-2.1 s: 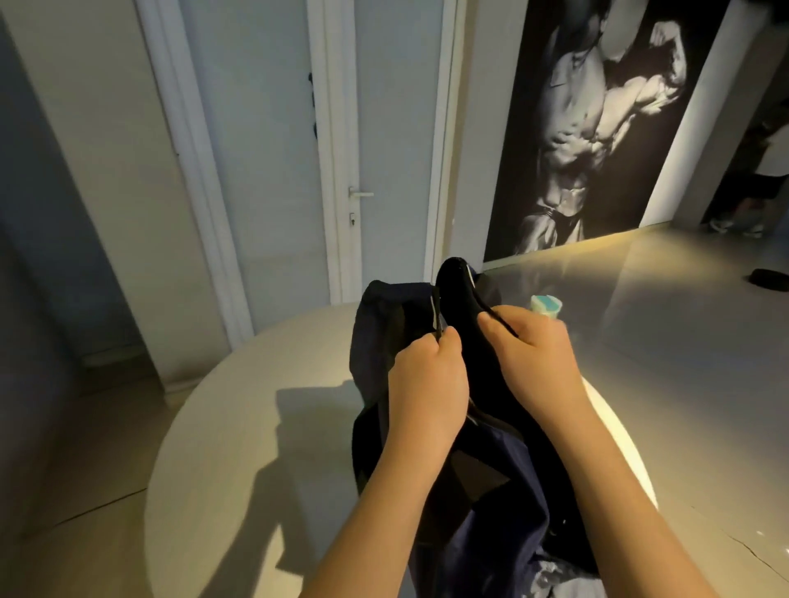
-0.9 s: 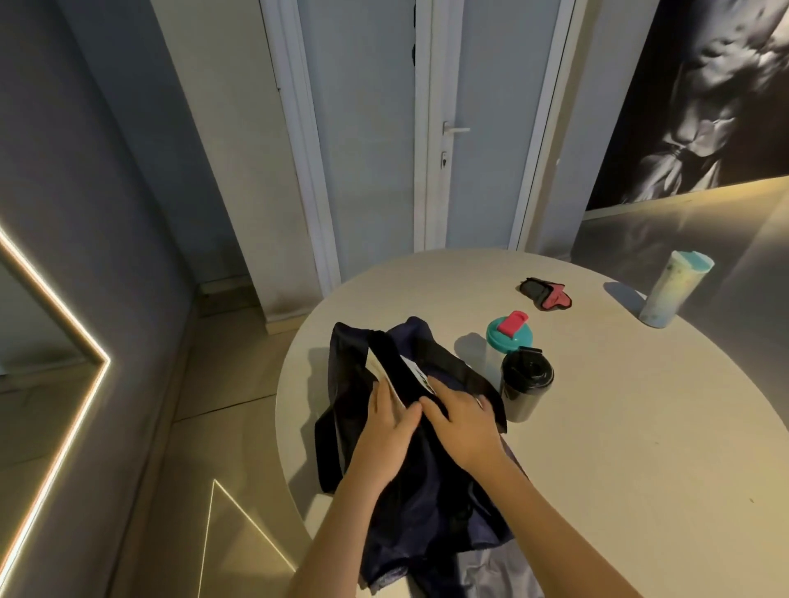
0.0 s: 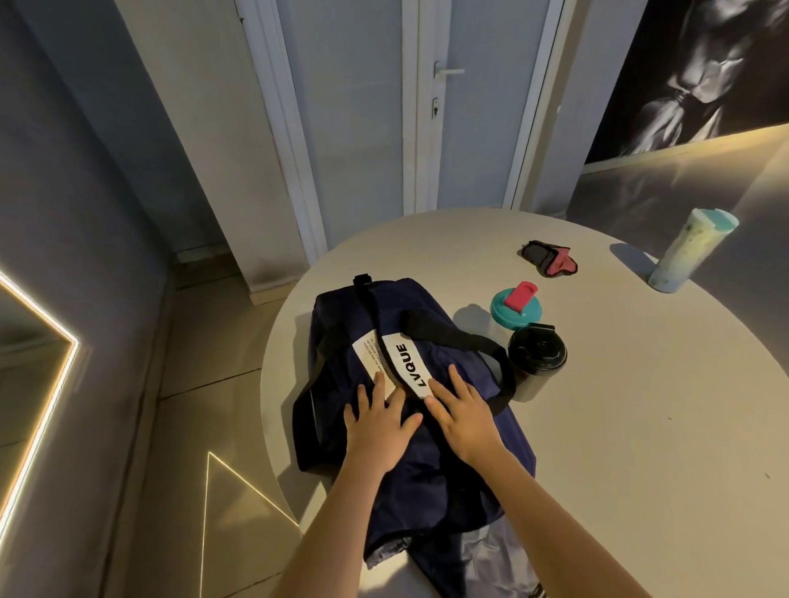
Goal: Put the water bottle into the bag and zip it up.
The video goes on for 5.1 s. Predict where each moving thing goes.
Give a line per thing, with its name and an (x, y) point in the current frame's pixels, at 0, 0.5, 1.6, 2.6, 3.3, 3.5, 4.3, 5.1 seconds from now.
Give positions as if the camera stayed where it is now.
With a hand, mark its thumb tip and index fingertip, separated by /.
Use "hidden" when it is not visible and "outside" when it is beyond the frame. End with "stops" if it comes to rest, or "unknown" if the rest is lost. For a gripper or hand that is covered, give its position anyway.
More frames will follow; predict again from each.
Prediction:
navy duffel bag: (413, 413) (415, 407) (415, 410) (409, 416) (403, 501) (406, 522) (408, 527) (409, 517)
black shaker bottle: (534, 363) (535, 355) (539, 403) (479, 530) (466, 514) (453, 502) (433, 473) (426, 463)
left hand: (418, 411)/(401, 387) (448, 457)/(426, 408) (424, 568)/(406, 490) (434, 461)/(429, 449) (443, 491)/(438, 479) (435, 486)/(434, 481) (446, 504)/(439, 495) (459, 529)/(470, 485)
right hand: (431, 394)/(431, 375) (515, 381)/(528, 341) (534, 421)/(558, 377) (454, 562)/(506, 504) outside/(498, 547) outside/(475, 535) (428, 565)/(464, 538) (493, 595)/(496, 564)

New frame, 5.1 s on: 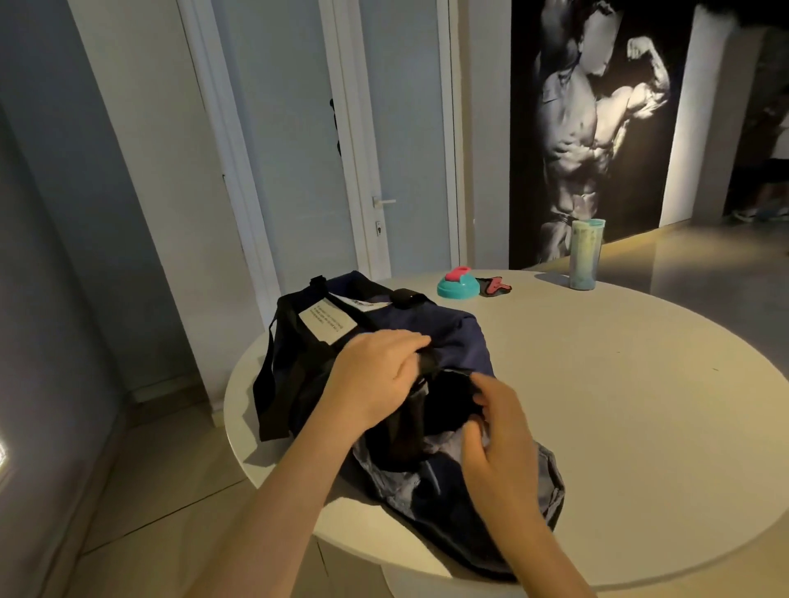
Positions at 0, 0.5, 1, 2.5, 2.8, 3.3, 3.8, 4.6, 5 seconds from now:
navy duffel bag: (376, 370) (379, 359) (381, 350) (380, 358) (381, 356) (377, 361) (365, 367) stops
clear shaker bottle with teal and pink lid: (457, 292) (457, 292) (454, 290) (488, 316) (501, 329) (537, 339) (546, 418) (464, 399) (457, 400)
left hand: (422, 353)/(428, 334) (443, 355)/(430, 325) (440, 332)/(433, 325) (439, 333)/(426, 317) (450, 356)/(425, 326) (433, 364)/(430, 319) (446, 357)/(429, 333) (452, 311)/(438, 309) (446, 323)/(438, 313)
right hand: (471, 420)/(463, 377) (483, 311)/(480, 289) (457, 299)/(460, 268) (470, 318)/(486, 287) (491, 330)/(495, 293) (520, 332)/(551, 294) (540, 420)/(563, 352) (451, 402)/(468, 340) (459, 408)/(474, 336)

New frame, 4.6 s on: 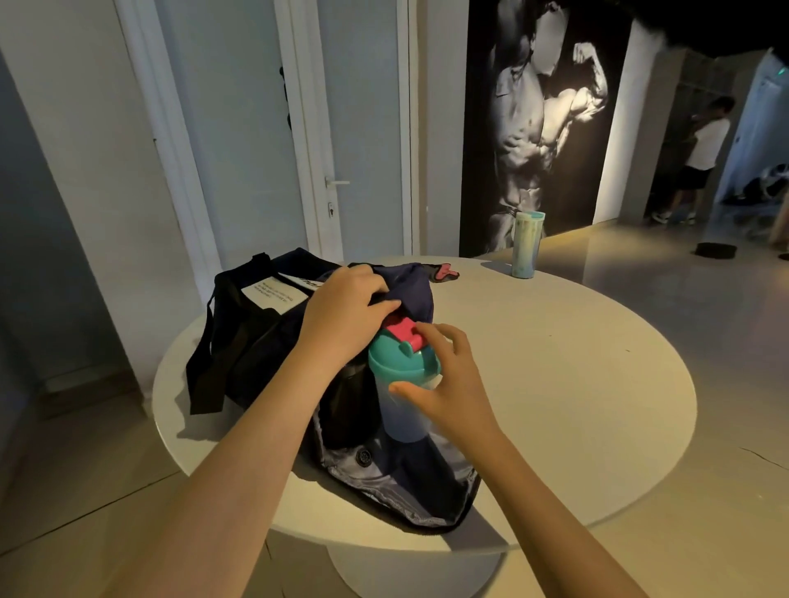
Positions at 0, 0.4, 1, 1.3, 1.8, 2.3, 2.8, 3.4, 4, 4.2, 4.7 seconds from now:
navy duffel bag: (308, 345) (311, 351) (311, 344) (313, 345) (314, 347) (315, 351) (320, 342) (326, 359) (326, 360) (328, 362) (327, 369)
clear shaker bottle with teal and pink lid: (404, 380) (397, 381) (383, 362) (384, 363) (380, 369) (389, 361) (389, 361) (389, 361) (389, 361) hidden hidden
left hand: (397, 293)/(383, 291) (390, 306)/(383, 296) (388, 308)/(378, 300) (391, 302)/(386, 297) (363, 357)/(338, 290) (366, 358)/(347, 308) (264, 364)/(276, 330) (356, 357)/(349, 358) (302, 348)/(298, 310) (290, 334)/(288, 317) (322, 335)/(296, 352)
right hand: (393, 384)/(412, 322) (401, 389)/(417, 319) (391, 363)/(412, 315) (390, 351)/(428, 300) (392, 357)/(406, 320) (384, 355)/(411, 303) (277, 360)/(323, 309) (397, 354)/(401, 309) (371, 366)/(376, 339) (391, 367)/(386, 342) (432, 345)/(421, 311)

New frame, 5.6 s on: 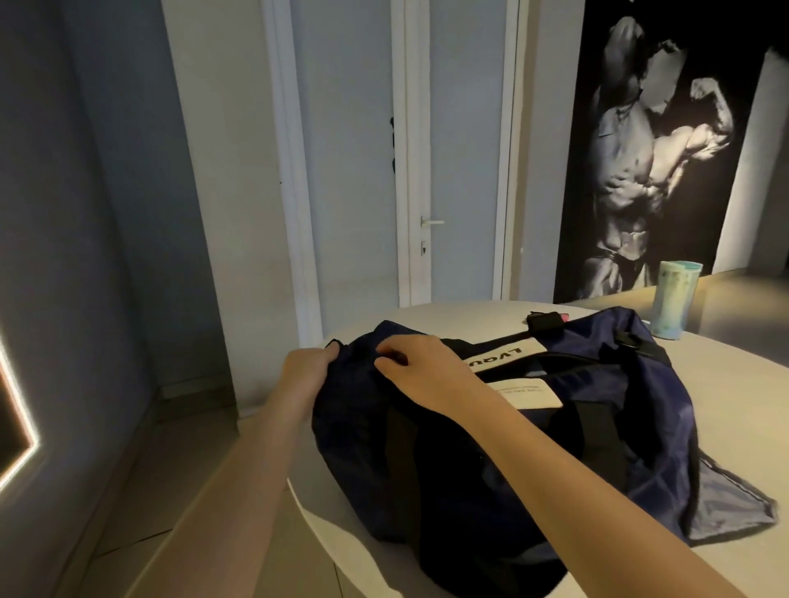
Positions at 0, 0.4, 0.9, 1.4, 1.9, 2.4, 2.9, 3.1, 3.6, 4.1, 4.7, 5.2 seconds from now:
navy duffel bag: (505, 438) (507, 439) (505, 443) (512, 434) (500, 436) (497, 437) (497, 433) (500, 434) (501, 437) (513, 455) (496, 451) (512, 471)
left hand: (340, 346)/(337, 366) (329, 351)/(339, 364) (322, 357)/(324, 370) (407, 340)/(419, 325) (419, 334)/(423, 346) (489, 338)/(479, 344) (492, 346)/(480, 337) (578, 458)/(479, 388) (469, 428)/(448, 384) (619, 505)/(562, 393) (632, 477)/(560, 401) (555, 469)/(527, 378)
right hand: (376, 353)/(370, 346) (342, 358)/(347, 347) (362, 341)/(364, 343) (430, 316)/(425, 318) (543, 322)/(532, 327) (662, 329)/(646, 338) (662, 335)/(676, 317) (627, 369)/(629, 352) (631, 388)/(645, 407) (648, 434)/(620, 430) (748, 575)/(762, 576) (701, 530)/(707, 533)

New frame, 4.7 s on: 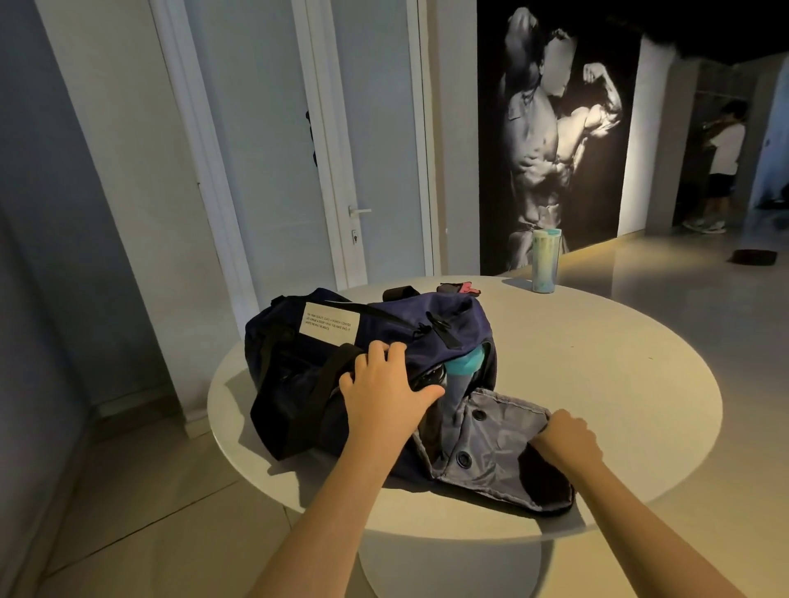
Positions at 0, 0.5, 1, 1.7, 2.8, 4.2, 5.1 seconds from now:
left hand: (440, 377)/(400, 336) (391, 380)/(372, 322) (426, 371)/(386, 316) (423, 350)/(411, 322) (394, 378)/(357, 328) (344, 421)/(343, 414) (378, 550)/(366, 540)
right hand: (541, 436)/(551, 436) (481, 401)/(482, 402) (450, 359)/(442, 365) (470, 418)/(480, 428) (445, 352)/(437, 355) (394, 398)/(387, 374) (377, 411)/(366, 396)

